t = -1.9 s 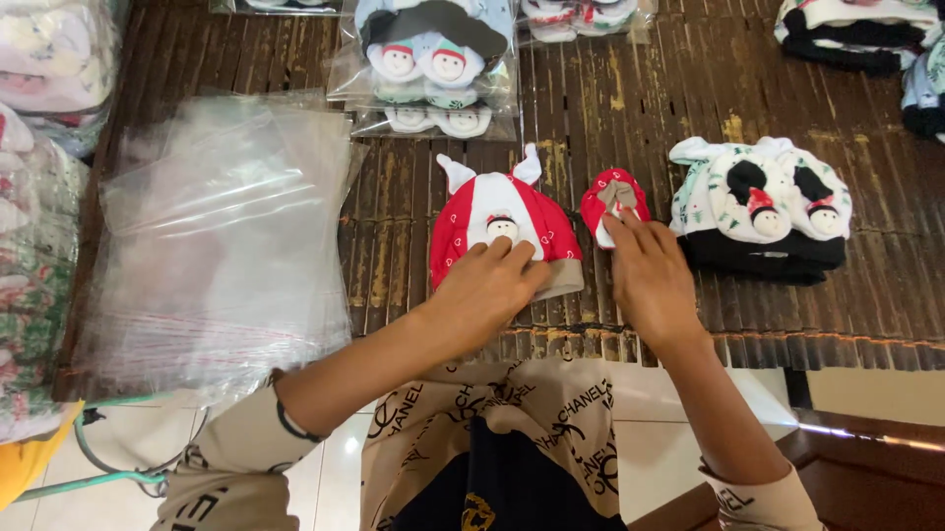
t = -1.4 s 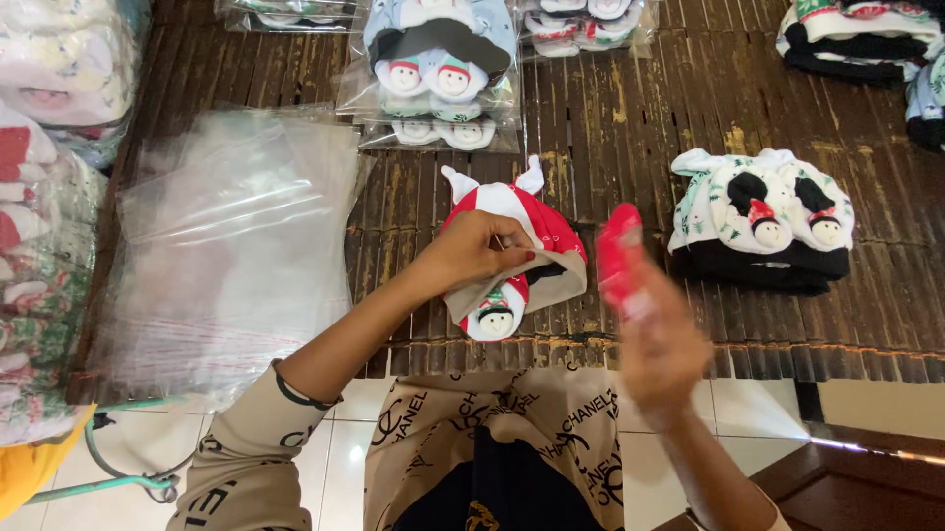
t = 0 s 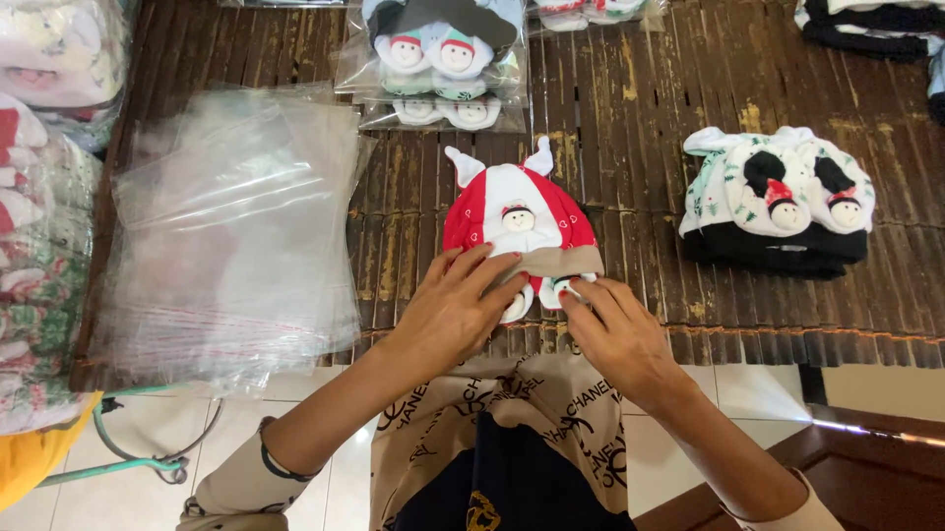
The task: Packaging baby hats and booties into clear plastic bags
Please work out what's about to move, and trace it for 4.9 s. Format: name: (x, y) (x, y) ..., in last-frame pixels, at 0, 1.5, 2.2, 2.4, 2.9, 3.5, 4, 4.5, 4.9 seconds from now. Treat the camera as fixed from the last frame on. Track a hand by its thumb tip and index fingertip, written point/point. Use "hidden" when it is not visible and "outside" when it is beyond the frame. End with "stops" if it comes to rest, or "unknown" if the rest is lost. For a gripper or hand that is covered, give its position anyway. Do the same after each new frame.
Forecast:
red and white baby hat: (520, 224) (519, 229) (519, 229) (519, 229) (519, 229) (519, 229) (515, 233) (603, 269) (590, 254)
red baby bootie: (514, 301) (507, 317) (507, 317) (507, 317) (507, 317) (507, 317) (507, 317) (615, 353) (584, 339)
red baby bootie: (561, 291) (570, 295) (570, 295) (570, 295) (570, 295) (570, 295) (565, 299) (670, 316) hidden
clear plastic bag: (233, 233) (233, 233) (234, 239) (280, 231) (450, 215) (469, 208) (460, 191) (539, 168) (556, 186)
left hand: (502, 299)/(524, 273) (305, 265)/(304, 238) (244, 210)/(254, 208) (355, 245)/(364, 244) (498, 284)/(496, 244) (485, 279)/(477, 285) (452, 274)/(440, 250) (550, 230)/(550, 212) (583, 254)/(587, 245)
right hand: (568, 303)/(564, 298) (534, 325)/(526, 304) (516, 309)/(498, 291) (456, 286)/(436, 229) (531, 229)/(535, 241) (612, 229)/(621, 240) (543, 251)/(566, 222) (646, 270)/(646, 238) (555, 361)/(590, 276)

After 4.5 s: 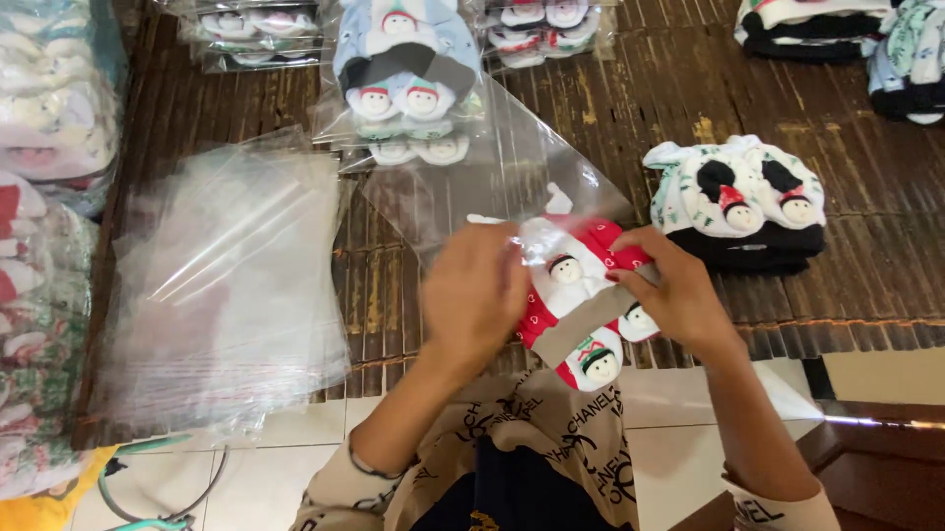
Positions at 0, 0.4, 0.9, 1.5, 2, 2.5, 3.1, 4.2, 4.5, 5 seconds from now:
red and white baby hat: (573, 280) (559, 267) (572, 271) (639, 294) (608, 304) (589, 319) (564, 310) (540, 278) (537, 281) (535, 293)
red baby bootie: (594, 361) (564, 350) (613, 373) (682, 406) (657, 388) (629, 393) hidden (560, 371) (563, 370) (528, 379)
red baby bootie: (636, 319) hidden hidden hidden hidden hidden hidden (599, 331) (600, 329) (588, 359)
clear plastic bag: (495, 192) (519, 207) (497, 176) (487, 224) (505, 222) (474, 235) (479, 235) (491, 244) (490, 255) (508, 258)
left hand: (515, 248)/(513, 231) (554, 268)/(559, 259) (512, 242)/(523, 210) (554, 278)/(565, 242) (557, 247)/(572, 225) (573, 256)/(587, 226) (577, 285)/(592, 260) (558, 312)/(578, 285) (564, 384)/(554, 297) (525, 424)/(522, 327)
right hand: (617, 278)/(612, 248) (540, 376)/(563, 289) (596, 327)/(588, 291) (664, 382)/(689, 328) (641, 358)/(638, 313) (617, 377)/(600, 324) (578, 355)/(579, 321) (600, 293)/(626, 243) (599, 293)/(591, 239) (594, 391)/(585, 300)

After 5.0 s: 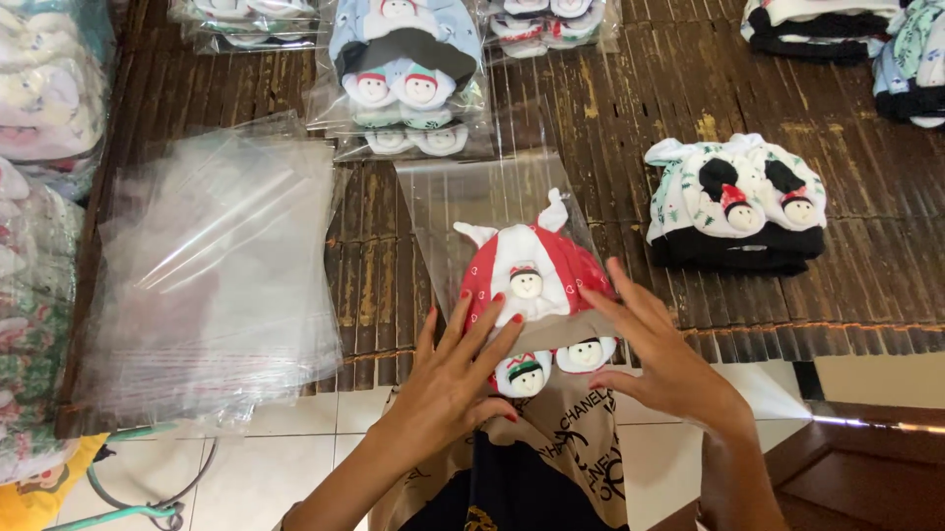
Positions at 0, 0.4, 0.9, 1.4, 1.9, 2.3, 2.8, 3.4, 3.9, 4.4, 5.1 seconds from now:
red and white baby hat: (532, 286) (524, 244) (518, 236) (522, 225) (532, 245) (525, 253) (518, 260) (493, 220) (498, 217) (502, 215) (502, 202)
red baby bootie: (521, 373) (509, 315) (507, 308) (509, 298) (526, 312) (518, 305) (508, 297) (495, 285) (498, 287) (495, 288) (478, 271)
red baby bootie: (583, 354) (567, 305) (557, 299) (551, 291) (575, 307) (582, 309) (565, 290) (544, 265) (548, 261) (546, 266) (539, 264)
clear plastic bag: (505, 251) (509, 220) (509, 213) (516, 218) (521, 227) (513, 238) (508, 245) (504, 250) (512, 251) (512, 253) (505, 214)
left hand: (517, 418)/(517, 321) (479, 302)/(500, 288) (507, 313)/(501, 292) (490, 299)/(510, 274) (519, 321)/(540, 284) (552, 314)/(568, 279) (558, 347)/(582, 310) (556, 398)/(545, 303) (459, 311)/(410, 244) (450, 319)/(410, 255) (419, 295)/(414, 245)
right hand: (587, 386)/(581, 295) (590, 293)/(581, 277) (574, 304)/(568, 270) (576, 287)/(571, 269) (606, 299)/(615, 294) (546, 371)/(551, 333) (525, 342)/(542, 283) (507, 369)/(520, 278) (606, 258)/(604, 266) (605, 263)/(597, 269) (597, 278)/(590, 282)

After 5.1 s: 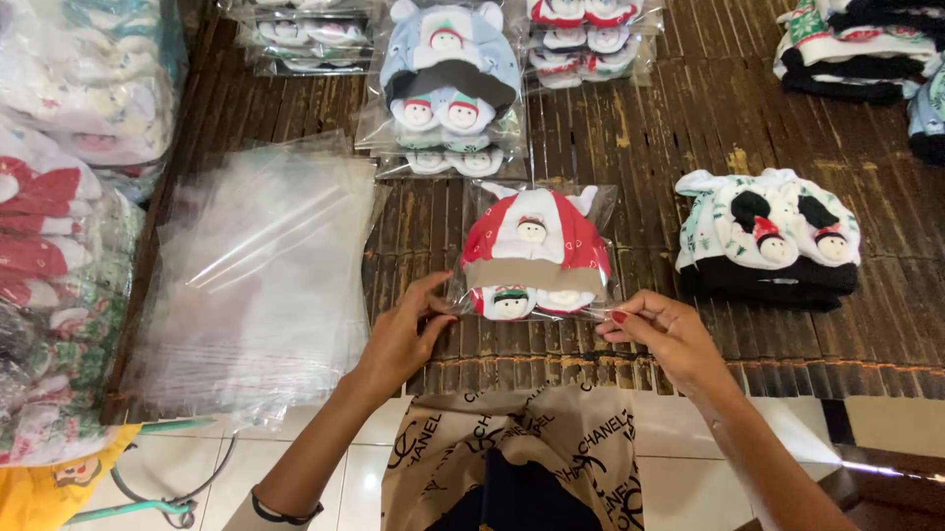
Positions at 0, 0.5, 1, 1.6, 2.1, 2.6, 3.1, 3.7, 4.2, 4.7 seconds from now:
red and white baby hat: (533, 239) (530, 255) (516, 93) (453, 46) (454, 68) stops
red baby bootie: (506, 302) (507, 312) (477, 188) (430, 109) stops
red baby bootie: (564, 299) (566, 312) (551, 192) (487, 108) (481, 99) stops
clear plastic bag: (534, 251) (533, 270) (511, 110) (454, 63) (452, 86) stops
white baby hat with black brim: (768, 236) (768, 236) (768, 236) (768, 236) (768, 236) (780, 223) (532, 252) (531, 285) stops
white baby bootie with snowman: (760, 229) (760, 229) (760, 229) (760, 229) (760, 229) hidden hidden (510, 293) (507, 289) (550, 252)
white baby bootie with snowman: (824, 227) (824, 227) (824, 227) (824, 227) (824, 227) hidden hidden (552, 263) (613, 247) (615, 243)
left hand: (448, 323)/(447, 275) (470, 279)/(442, 248) (440, 152)/(432, 107) (399, 90)/(383, 57) (444, 123)/(436, 76) (561, 251)/(585, 216) (485, 200)/(489, 164) (509, 331)/(511, 305) (481, 307)/(480, 293) (523, 346)/(515, 307)
right hand: (620, 317)/(613, 321) (605, 280)/(615, 265) (609, 162)/(628, 116) (523, 79)/(531, 57) (774, 249)/(774, 192) (817, 235)/(797, 204) (567, 277)/(557, 260) (579, 284)/(553, 263) (612, 285)/(611, 252) (575, 257)/(565, 251)

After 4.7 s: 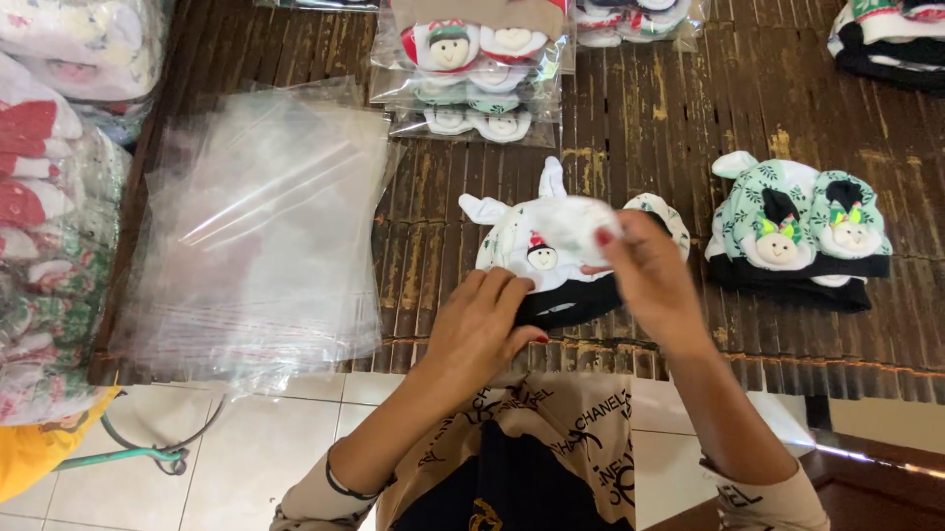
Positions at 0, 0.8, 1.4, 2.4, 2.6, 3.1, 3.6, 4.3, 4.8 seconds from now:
white baby hat with black brim: (546, 263) (562, 252) (554, 256) (560, 265) (562, 262) (577, 265) (569, 259) (570, 257) (578, 259)
white baby bootie with snowman: (573, 227) (547, 272) (521, 316) (554, 325) (554, 325) (554, 325) (554, 325) (554, 325) (547, 319)
white baby bootie with snowman: (660, 224) (660, 224) (660, 224) (652, 221) (687, 239) (574, 308) (584, 309) (599, 310) (605, 305)
left hand: (536, 328)/(531, 287) (533, 274)/(539, 270) (508, 304)/(508, 291) (547, 310)/(559, 274) (537, 286)/(543, 281) (551, 265)/(555, 261) (535, 292)/(557, 278) (527, 311)/(570, 288) (510, 328)/(523, 278)
right hand: (602, 237)/(592, 228) (520, 318)/(515, 302) (528, 326)/(524, 312) (660, 246)/(647, 223) (716, 241)/(712, 228) (576, 331)/(552, 319) (589, 322)/(577, 299) (601, 331)/(598, 323) (536, 336)/(531, 316)

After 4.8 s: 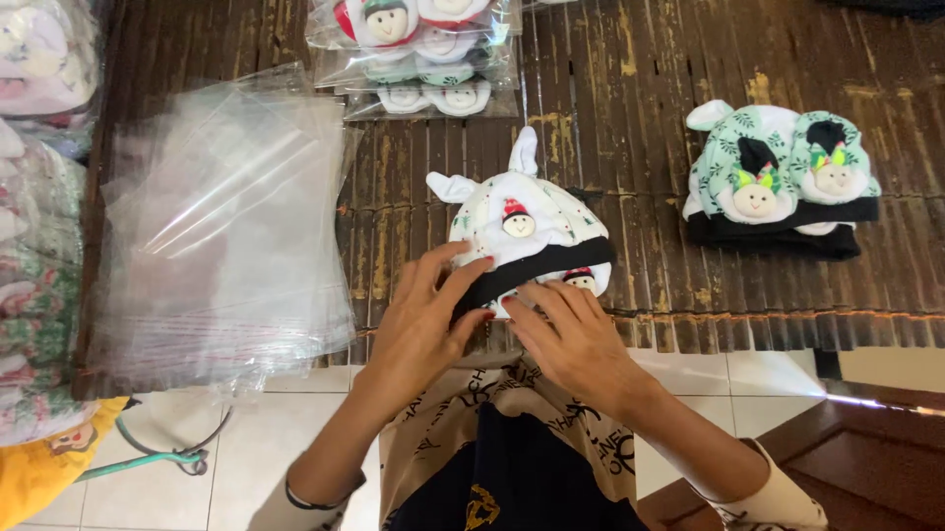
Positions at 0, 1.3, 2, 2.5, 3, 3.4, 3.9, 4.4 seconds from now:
white baby bootie with snowman: (580, 280) (573, 293) stops
clear plastic bag: hidden (210, 243) (213, 246) (244, 238) (212, 249) (202, 248) (255, 247) (342, 254)
left hand: (484, 313)/(491, 260) (478, 256)/(470, 197) (241, 239)/(230, 245) (214, 189)/(178, 145) (181, 186)/(141, 128) (263, 289)/(268, 288) (383, 263)/(368, 255) (409, 240)/(404, 228)
right hand: (512, 318)/(504, 298) (605, 250)/(628, 236) (622, 281)/(623, 246) (605, 283)/(599, 254) (607, 274)/(599, 254) (585, 281)/(578, 256) (421, 257)/(432, 234) (525, 242)/(527, 220)

